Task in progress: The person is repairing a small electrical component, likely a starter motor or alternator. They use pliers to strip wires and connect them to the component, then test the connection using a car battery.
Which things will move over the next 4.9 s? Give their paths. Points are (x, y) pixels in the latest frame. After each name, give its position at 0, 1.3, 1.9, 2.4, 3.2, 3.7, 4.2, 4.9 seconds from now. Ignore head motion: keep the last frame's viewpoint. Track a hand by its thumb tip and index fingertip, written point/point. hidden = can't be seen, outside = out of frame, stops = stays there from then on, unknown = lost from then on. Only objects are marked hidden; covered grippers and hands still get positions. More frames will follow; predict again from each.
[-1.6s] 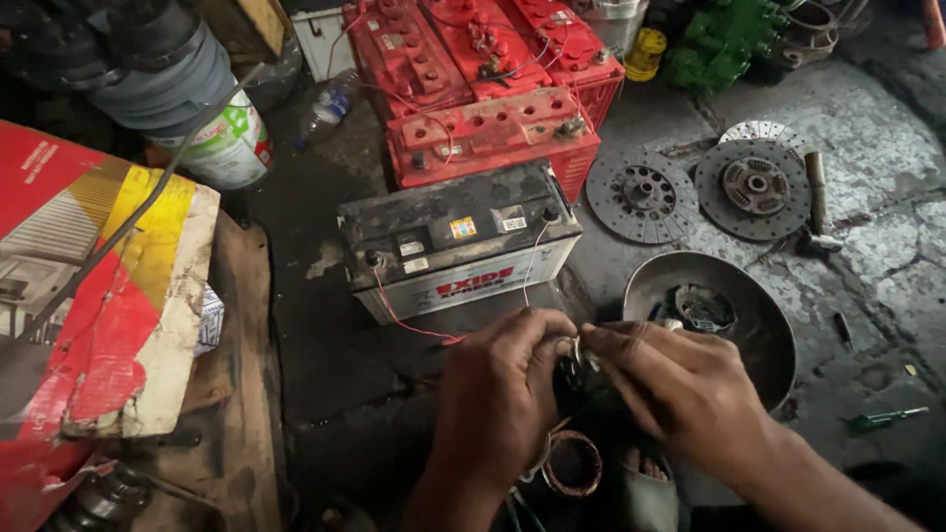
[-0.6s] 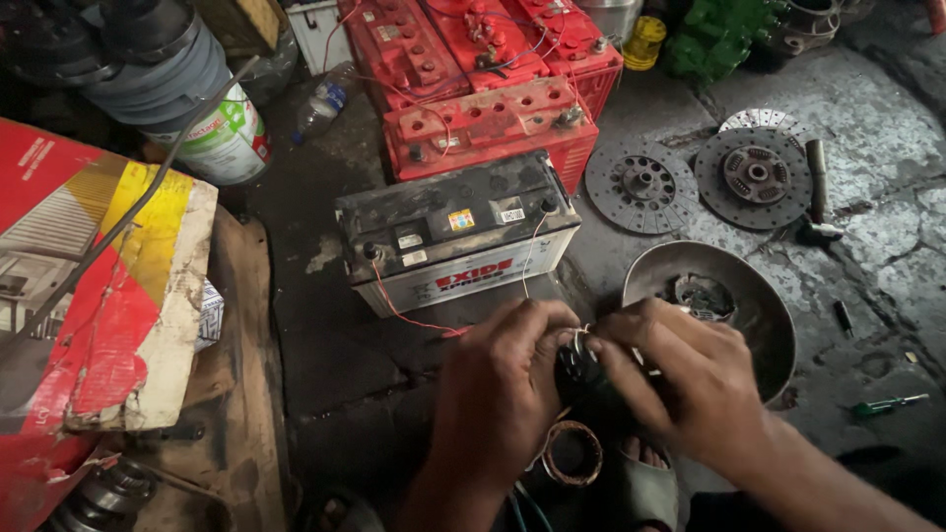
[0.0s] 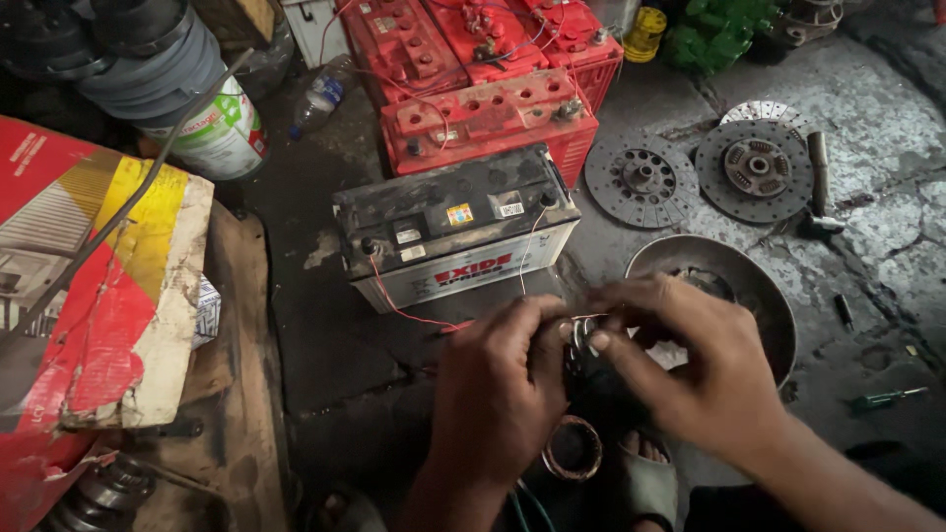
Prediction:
left hand: (566, 319)/(563, 305) (567, 314)/(569, 314) (573, 325)/(573, 318) (576, 329)/(576, 321) (586, 337)/(591, 326) (585, 333)/(586, 324) (578, 342)/(586, 335) (575, 354)/(580, 345)
right hand: (608, 335)/(606, 305) (637, 341)/(607, 313) (624, 355)/(608, 334) (626, 341)/(613, 323) (626, 357)/(626, 326) (619, 344)/(618, 316) (629, 346)/(623, 316) (614, 366)/(609, 354)

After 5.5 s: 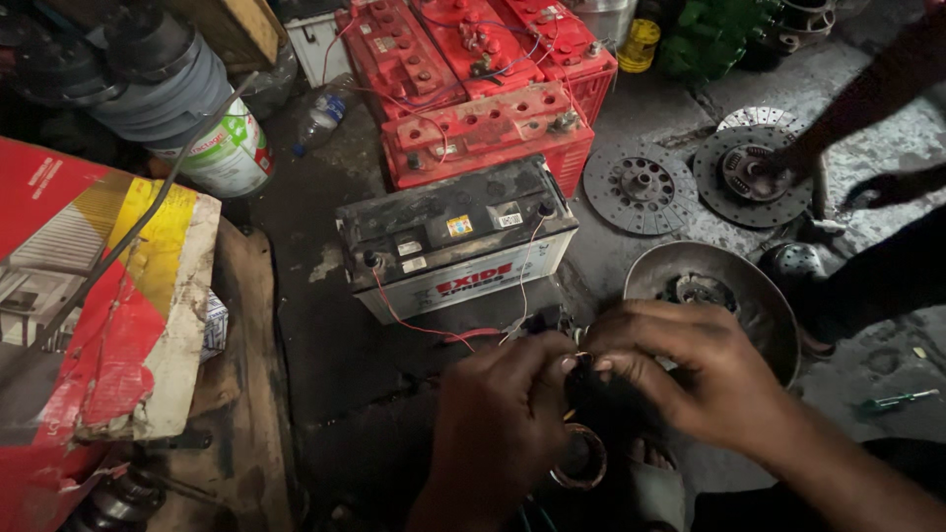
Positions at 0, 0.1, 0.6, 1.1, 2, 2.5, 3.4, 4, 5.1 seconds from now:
round metal alternator housing: hidden hidden hidden (520, 475) (502, 457) (503, 514) (783, 232) (537, 296) (483, 159)
short red battery lead: (409, 325) (409, 324) (408, 330) (381, 360) (362, 365) (368, 351) (387, 342) (362, 316) (360, 315)
white battery lead: (523, 310) (524, 310) (516, 311) (518, 280) (505, 302) (505, 333) hidden hidden hidden
left hand: (569, 360)/(572, 356) (570, 359)/(574, 357) (584, 364)/(576, 353) (562, 359)/(549, 347) (500, 348)/(487, 342) (484, 349)/(473, 350) (572, 252)/(553, 229) (490, 324)/(481, 295) (499, 177)/(471, 162)
right hand: (603, 366)/(592, 348) (603, 365)/(592, 350) (621, 365)/(612, 344) (628, 423)/(621, 395) (528, 415)/(547, 388) (554, 376)/(551, 352) (686, 168)/(666, 143) (545, 237)/(545, 184) (510, 226)/(505, 201)

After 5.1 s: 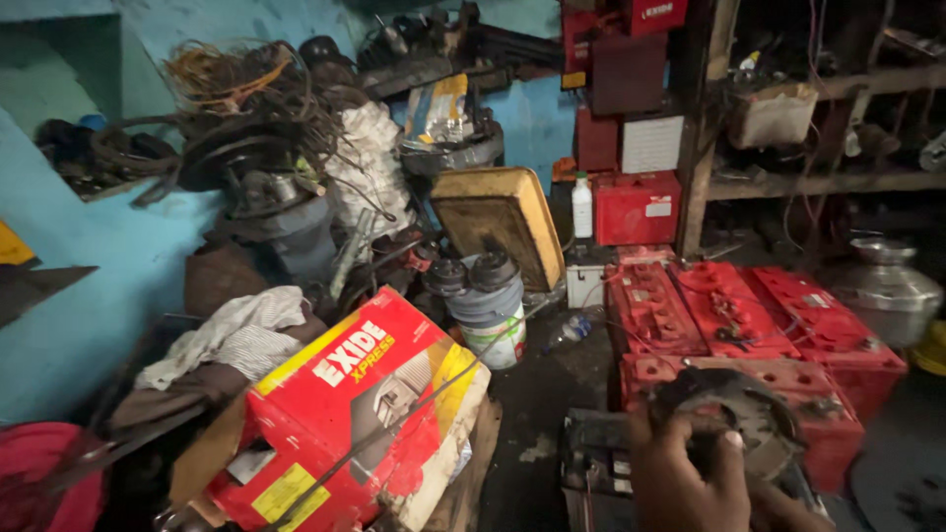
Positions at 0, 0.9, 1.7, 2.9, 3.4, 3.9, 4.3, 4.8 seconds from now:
round metal alternator housing: (724, 426) (726, 469) hidden hidden hidden hidden hidden outside
short red battery lead: (588, 502) hidden outside hidden hidden hidden (612, 525) (612, 525)
long thin red wire: hidden hidden hidden hidden hidden (475, 205) (562, 349) outside
loose cream wire piece: hidden hidden hidden (370, 229) (380, 218) (405, 243) (498, 399) (527, 450)
left hand: (734, 439)/(709, 418) (673, 474)/(676, 452) outside (386, 282)/(379, 263) (379, 243)/(377, 238) (360, 191)/(364, 186) (480, 348)/(486, 343) (665, 470)/(674, 464)
right hand: (738, 489)/(735, 461) (848, 526)/(839, 515) (840, 516)/(839, 521) unknown

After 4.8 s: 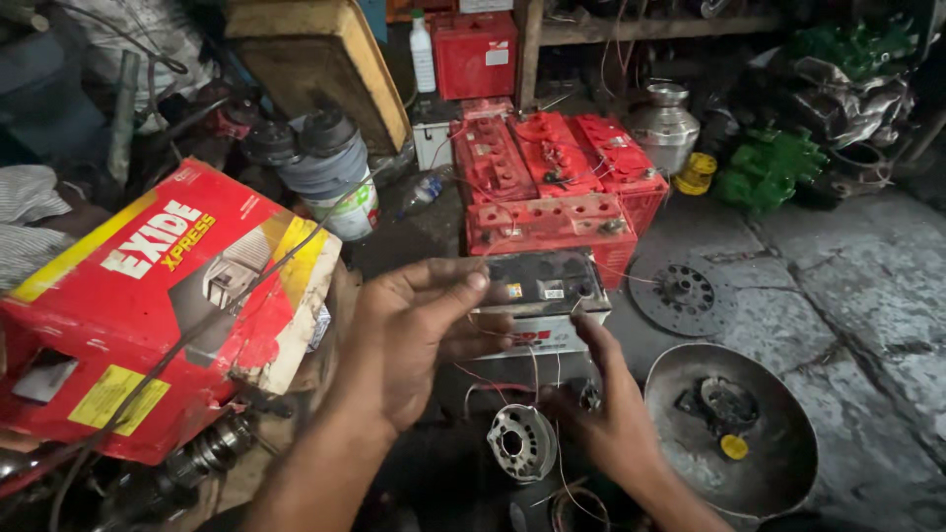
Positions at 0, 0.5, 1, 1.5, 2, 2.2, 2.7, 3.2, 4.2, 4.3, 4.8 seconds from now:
long thin red wire: (525, 343) (540, 359) (552, 372) (563, 375) (539, 353) (525, 370) (528, 378) (553, 390) (515, 364) (515, 361) (500, 347)
loose cream wire piece: (367, 295) (403, 337) (441, 381) (416, 414) (387, 453) (384, 440) (375, 406) (407, 405) (416, 381) hidden hidden
left hand: (476, 281)/(485, 276) (535, 333)/(543, 325) (557, 384)/(552, 316) (564, 383)/(563, 387) (544, 374)/(542, 367) (533, 371)/(534, 377) (531, 383)/(537, 384) (548, 400)/(552, 400) (559, 410)/(561, 396) (560, 405)/(560, 390) (542, 387)/(547, 381)
right hand: (550, 393)/(580, 324) (578, 397)/(567, 386) (590, 382)/(586, 381) (599, 404)/(598, 420) outside outside (577, 415)/(579, 388) (585, 413)/(583, 387) (588, 426)/(592, 417) (592, 422)/(588, 423) (577, 406)/(576, 383)

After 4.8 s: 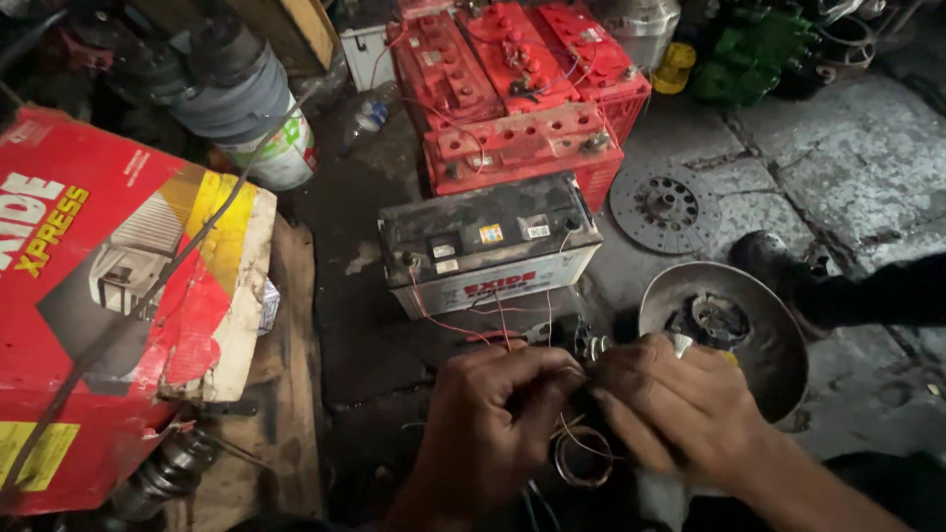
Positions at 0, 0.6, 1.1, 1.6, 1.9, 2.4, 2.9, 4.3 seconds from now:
long thin red wire: (506, 332) (555, 356) (575, 363) (578, 373) (557, 326) (561, 311) (576, 322) (313, 212)
loose cream wire piece: hidden hidden hidden hidden hidden (297, 359) hidden (395, 350)
left hand: (566, 381)/(571, 371) (562, 360)/(528, 331) (553, 382)/(566, 351) (569, 389)/(575, 382) (458, 341)/(460, 344) (56, 326)/(61, 325) (43, 334)/(54, 335) (280, 264)/(284, 269)
right hand: (609, 395)/(608, 370) (591, 370)/(588, 372) (592, 384)/(591, 376) (595, 371)/(590, 338) (613, 363)/(597, 352) (766, 313)/(751, 316) (810, 321)/(783, 306) (577, 364)/(547, 306)

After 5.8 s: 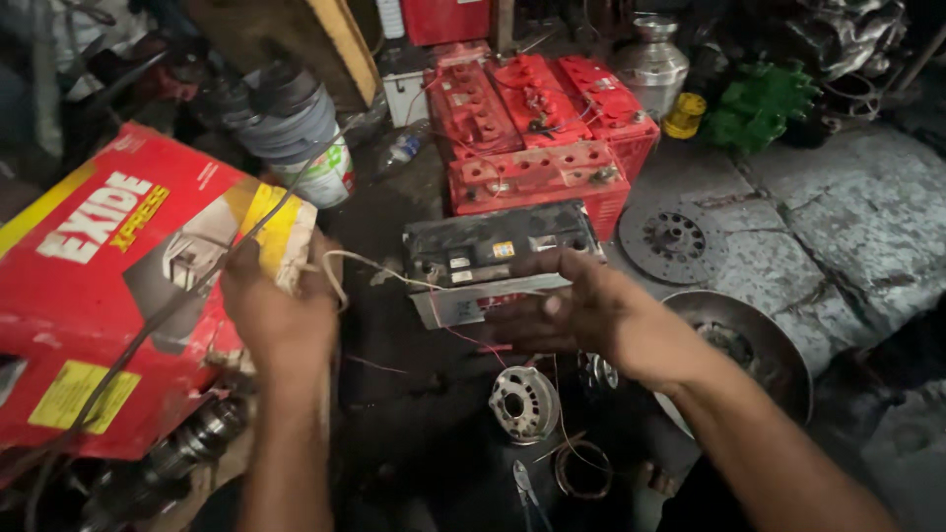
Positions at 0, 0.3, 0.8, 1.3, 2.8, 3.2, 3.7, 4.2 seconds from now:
loose cream wire piece: (387, 272) (486, 317) (488, 306) hidden (365, 396) stops
left hand: (301, 253)/(261, 235) (469, 308)/(466, 288) (498, 323)/(484, 318) (428, 280)/(428, 273) (448, 352)/(444, 339) (452, 370)/(445, 355) (449, 381)/(449, 379) (435, 378)/(431, 374)
right hand: (545, 302)/(515, 284) (494, 330)/(497, 318) (504, 308)/(504, 300) (600, 331)/(589, 309) (469, 281)/(490, 279) (432, 284)/(436, 276) (402, 237)/(429, 246) (442, 307)/(427, 293)

